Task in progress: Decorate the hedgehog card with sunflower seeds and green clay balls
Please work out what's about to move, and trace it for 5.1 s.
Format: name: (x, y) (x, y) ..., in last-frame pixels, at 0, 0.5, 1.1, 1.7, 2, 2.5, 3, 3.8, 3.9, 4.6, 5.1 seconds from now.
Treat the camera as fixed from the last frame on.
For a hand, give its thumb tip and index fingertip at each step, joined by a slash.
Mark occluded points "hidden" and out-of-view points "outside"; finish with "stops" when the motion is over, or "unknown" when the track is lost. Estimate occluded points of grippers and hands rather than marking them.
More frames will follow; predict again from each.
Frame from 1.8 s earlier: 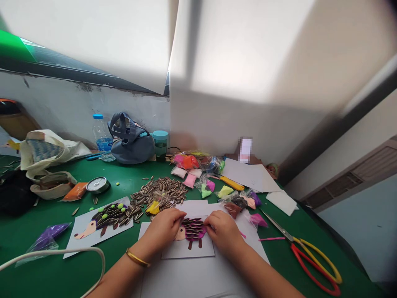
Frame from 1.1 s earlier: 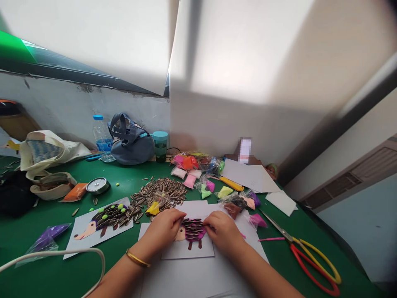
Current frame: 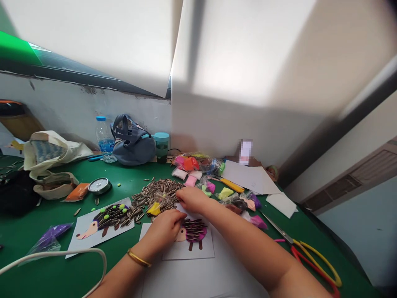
striped sunflower seed: (177, 199) (204, 214) (206, 228) (204, 229) (203, 230) hidden hidden hidden hidden hidden hidden
striped sunflower seed: hidden hidden hidden hidden hidden hidden (186, 194) (207, 231) (206, 231) (203, 232) (203, 232)
right hand: (181, 202)/(179, 200) (207, 215)/(203, 213) (212, 228)/(209, 231) (208, 227)/(205, 230) (207, 227)/(205, 230) (204, 208)/(201, 210) (190, 196)/(189, 196) (214, 232)/(207, 233) (214, 232)/(208, 233) (211, 232)/(205, 234) (210, 231)/(204, 234)

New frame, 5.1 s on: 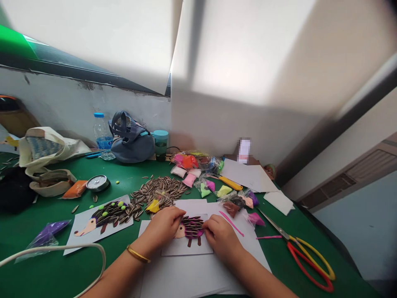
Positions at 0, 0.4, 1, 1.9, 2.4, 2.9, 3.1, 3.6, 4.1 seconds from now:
striped sunflower seed: hidden hidden hidden (211, 220) (209, 222) (209, 222) (207, 226) (204, 232) (202, 233)
right hand: (208, 228)/(203, 231) (210, 226)/(204, 223) (188, 192)/(186, 193) (213, 220)/(210, 220) (212, 221)/(208, 222) (213, 224)/(208, 221) (213, 228)/(209, 229) (210, 231)/(205, 233) (208, 230)/(205, 233)

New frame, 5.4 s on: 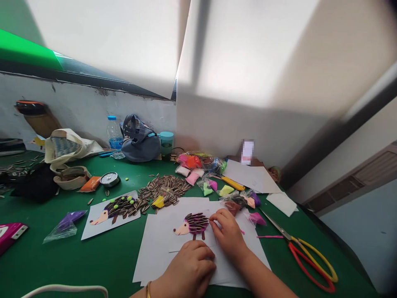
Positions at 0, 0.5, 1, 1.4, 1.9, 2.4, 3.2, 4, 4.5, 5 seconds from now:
white card with magenta clay hedgehog: (192, 228) (192, 228) (192, 228) (192, 230) (191, 250) (191, 253) stops
left hand: (209, 273)/(219, 274) (202, 254)/(209, 254) (185, 241)/(186, 216) (185, 251)/(181, 216) (176, 271)/(177, 232) (177, 242)/(183, 237) (179, 238)/(183, 240) (178, 239)/(182, 242) stops
right hand: (212, 220)/(209, 222) (213, 219)/(211, 221) (215, 219)/(210, 217) (216, 220)/(208, 211) (216, 239)/(206, 225) (205, 236)/(198, 233) (192, 236)/(189, 237) stops

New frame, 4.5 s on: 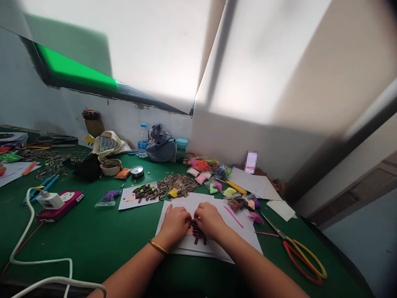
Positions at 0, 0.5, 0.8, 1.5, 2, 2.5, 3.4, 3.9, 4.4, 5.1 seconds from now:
striped sunflower seed: hidden hidden hidden (205, 199) (213, 222) (208, 232) (205, 231) hidden hidden hidden
left hand: (188, 220)/(191, 224) (189, 221)/(191, 224) (188, 216)/(189, 218) (192, 236)/(194, 212) (192, 242)/(197, 213) (192, 241)/(196, 213) (192, 242)/(196, 213) (193, 237)/(195, 214) (187, 221)/(193, 220) (189, 218)/(190, 219)
right hand: (197, 218)/(195, 220) (197, 218)/(196, 219) (195, 203)/(194, 204) (206, 198)/(205, 200) (217, 224)/(213, 224) (213, 234)/(209, 235) (209, 232)/(206, 235) (213, 234)/(210, 233) (214, 230)/(211, 232) (197, 214)/(193, 215)

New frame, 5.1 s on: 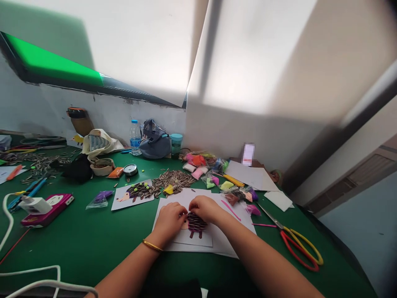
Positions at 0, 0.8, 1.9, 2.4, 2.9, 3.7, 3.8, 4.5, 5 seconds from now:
left hand: (184, 215)/(186, 216) (184, 215)/(186, 218) (176, 212)/(180, 210) (177, 211)/(181, 209) (186, 226)/(187, 212) (188, 209)/(192, 208) (190, 206)/(193, 206) (191, 209)/(194, 209) (191, 210)/(194, 211)
right hand: (193, 210)/(189, 212) (190, 213)/(186, 215) (212, 214)/(206, 208) (214, 213)/(207, 207) (217, 210)/(211, 203) (216, 209)/(211, 205) (216, 208)/(210, 205) (204, 207)/(197, 208) (203, 209)/(195, 208)

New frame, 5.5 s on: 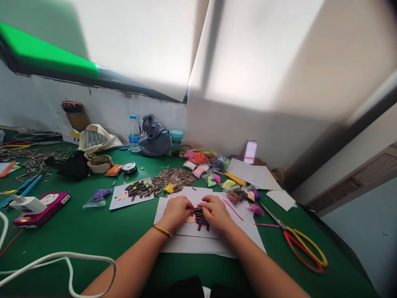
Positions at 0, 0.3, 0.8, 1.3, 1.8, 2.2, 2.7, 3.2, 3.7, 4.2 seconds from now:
left hand: (192, 210)/(194, 210) (192, 210)/(194, 210) (192, 210)/(194, 210) (192, 210)/(193, 211) (192, 211)/(194, 209) (180, 199)/(179, 193) (180, 194)/(177, 190) (176, 192)/(170, 196) (173, 190)/(167, 196) (171, 192)/(164, 197)
right hand: (204, 208)/(197, 206) (201, 208)/(198, 207) (200, 207)/(196, 208) (200, 207)/(196, 208) (199, 207)/(196, 206) (215, 198)/(212, 201) (217, 199)/(215, 203) stops

